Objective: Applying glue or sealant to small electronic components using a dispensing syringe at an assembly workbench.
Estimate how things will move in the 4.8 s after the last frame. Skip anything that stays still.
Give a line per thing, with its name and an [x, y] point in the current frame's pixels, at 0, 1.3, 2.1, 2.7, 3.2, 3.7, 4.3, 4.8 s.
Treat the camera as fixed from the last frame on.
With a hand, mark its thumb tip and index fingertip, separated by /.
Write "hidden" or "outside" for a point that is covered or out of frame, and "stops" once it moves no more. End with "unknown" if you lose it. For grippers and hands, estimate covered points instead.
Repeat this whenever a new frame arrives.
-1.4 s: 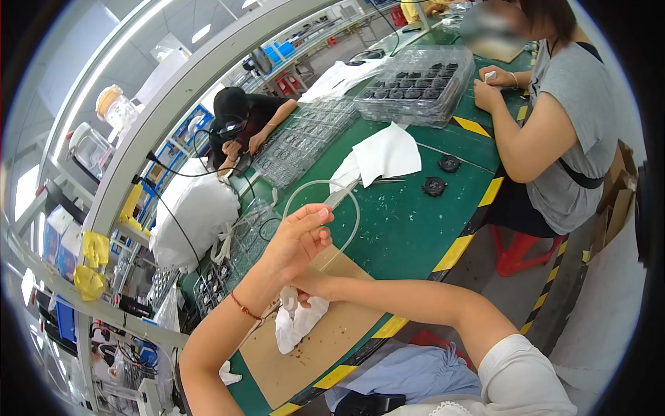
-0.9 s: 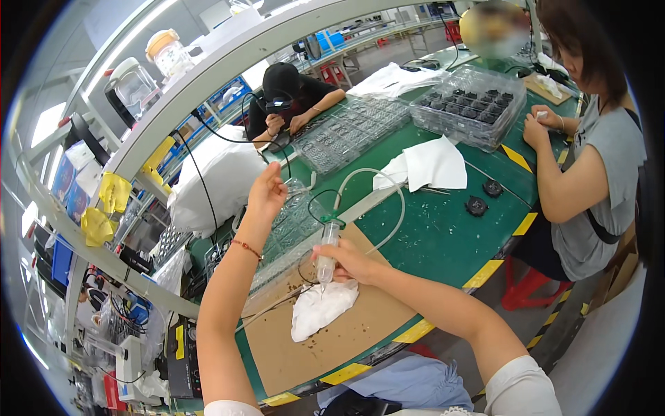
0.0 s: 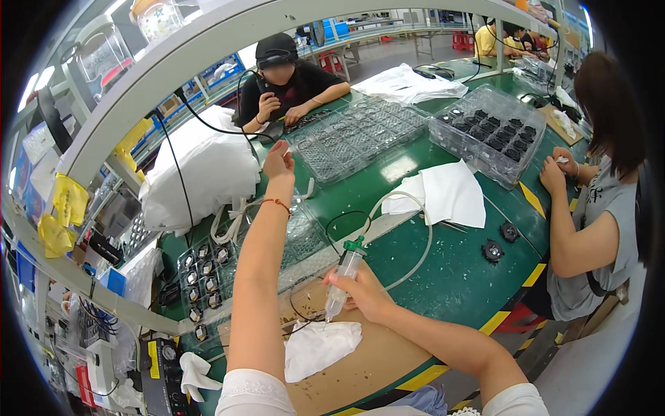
left hand: [284, 142]/[280, 140] [279, 159]/[279, 157] [276, 194]/[282, 187] [247, 276]/[250, 269] [241, 282]/[245, 276] [229, 285]/[237, 279] [150, 379]/[146, 374] [192, 385]/[188, 381]

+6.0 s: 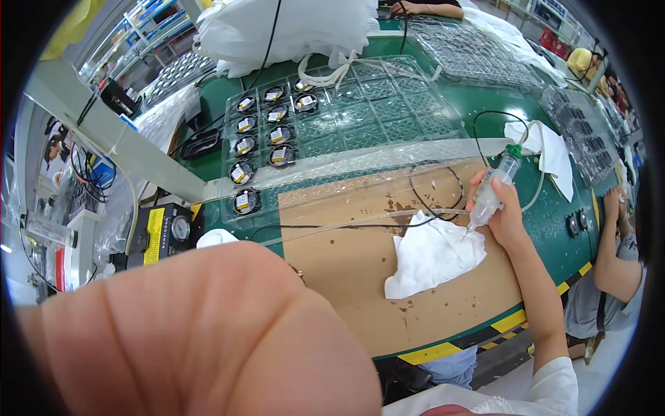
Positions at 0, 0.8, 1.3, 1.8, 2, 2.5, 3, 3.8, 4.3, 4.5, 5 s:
clear dispensing syringe with green cap: [494, 188] [486, 182] [475, 183] [481, 183] [480, 183] [477, 184] [481, 185] [486, 186] stops
tiny black round component: hidden hidden hidden hidden hidden hidden hidden [508, 73] [558, 128] [573, 169] [577, 176]
right hand: [497, 178]/[479, 184] [487, 173]/[466, 181] [473, 174]/[459, 185] [477, 174]/[465, 189] [476, 175]/[464, 189] [474, 178]/[461, 190] [481, 180]/[465, 182] [485, 180]/[468, 184] stops

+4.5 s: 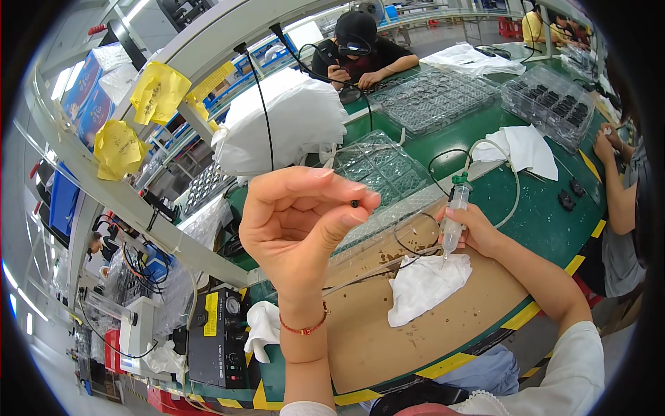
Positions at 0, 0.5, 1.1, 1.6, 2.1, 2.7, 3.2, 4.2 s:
clear dispensing syringe with green cap: [455, 214] [458, 214] [457, 213] [467, 221] [461, 240] [457, 259] [452, 288] [448, 291]
tiny black round component: [354, 204] [374, 201] [387, 282] [391, 308] [386, 310] [391, 314] stops
left hand: [362, 209]/[320, 175] [373, 207]/[339, 162] [405, 287]/[407, 272] [387, 314]/[384, 301] [384, 318]/[380, 299] [385, 316]/[383, 302] stops
right hand: [450, 210]/[443, 219] [452, 210]/[445, 219] [449, 214]/[442, 214] [459, 222]/[448, 214] [450, 252]/[442, 236] [458, 290]/[445, 236] [449, 334]/[432, 277] [441, 332]/[430, 282]

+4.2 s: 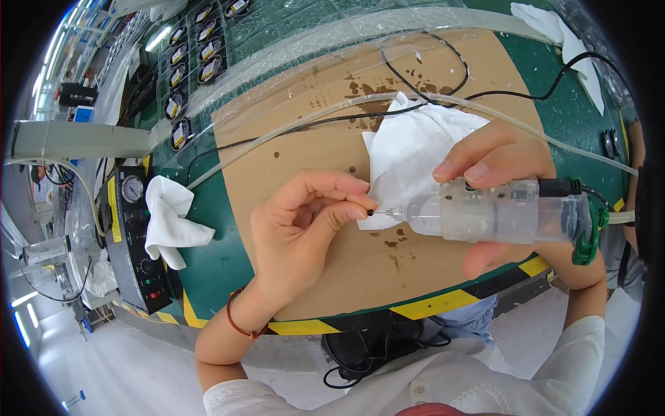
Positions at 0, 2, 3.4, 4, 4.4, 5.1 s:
left hand: [353, 206]/[357, 187] [361, 209]/[359, 177] [364, 216]/[361, 186] [363, 217]/[359, 183] unknown

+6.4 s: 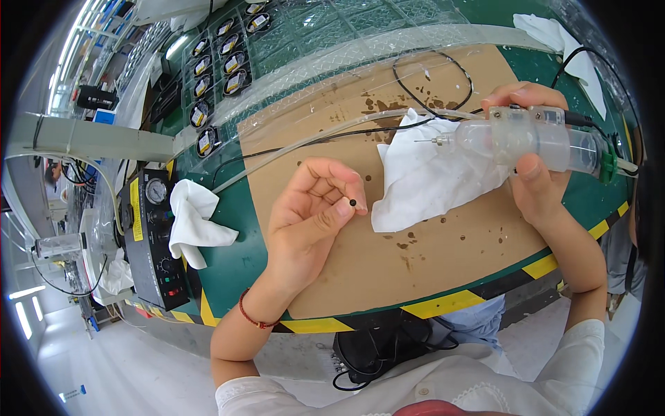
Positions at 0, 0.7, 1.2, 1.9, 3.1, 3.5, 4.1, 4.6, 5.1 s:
tiny black round component: [352, 203] [338, 200] [366, 243] [366, 251] [358, 257] [364, 263] [368, 274] [366, 278] [235, 225]
left hand: [353, 206]/[352, 178] [330, 201]/[335, 169] [361, 245]/[357, 189] [362, 255]/[356, 201] [354, 250]/[355, 202] [358, 259]/[357, 202] [372, 272]/[358, 213] [373, 274]/[360, 219] [235, 226]/[205, 171]
right hand: [522, 168]/[517, 92] [513, 160]/[512, 93] stops

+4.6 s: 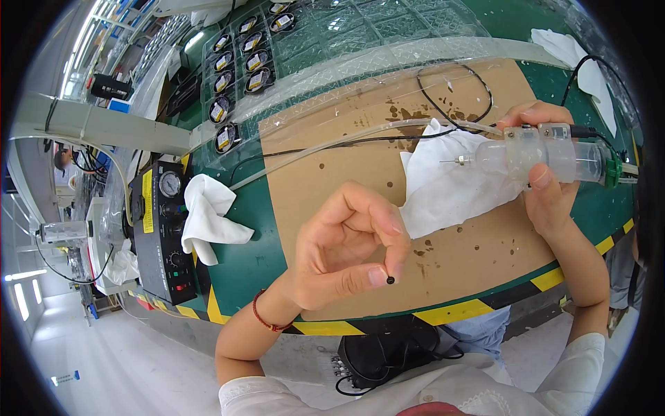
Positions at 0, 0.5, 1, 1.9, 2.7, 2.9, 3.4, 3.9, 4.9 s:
tiny black round component: [390, 280] [263, 221] hidden hidden hidden hidden hidden hidden hidden
left hand: [396, 277]/[386, 222] [262, 221]/[235, 164] [145, 211]/[135, 198] unknown

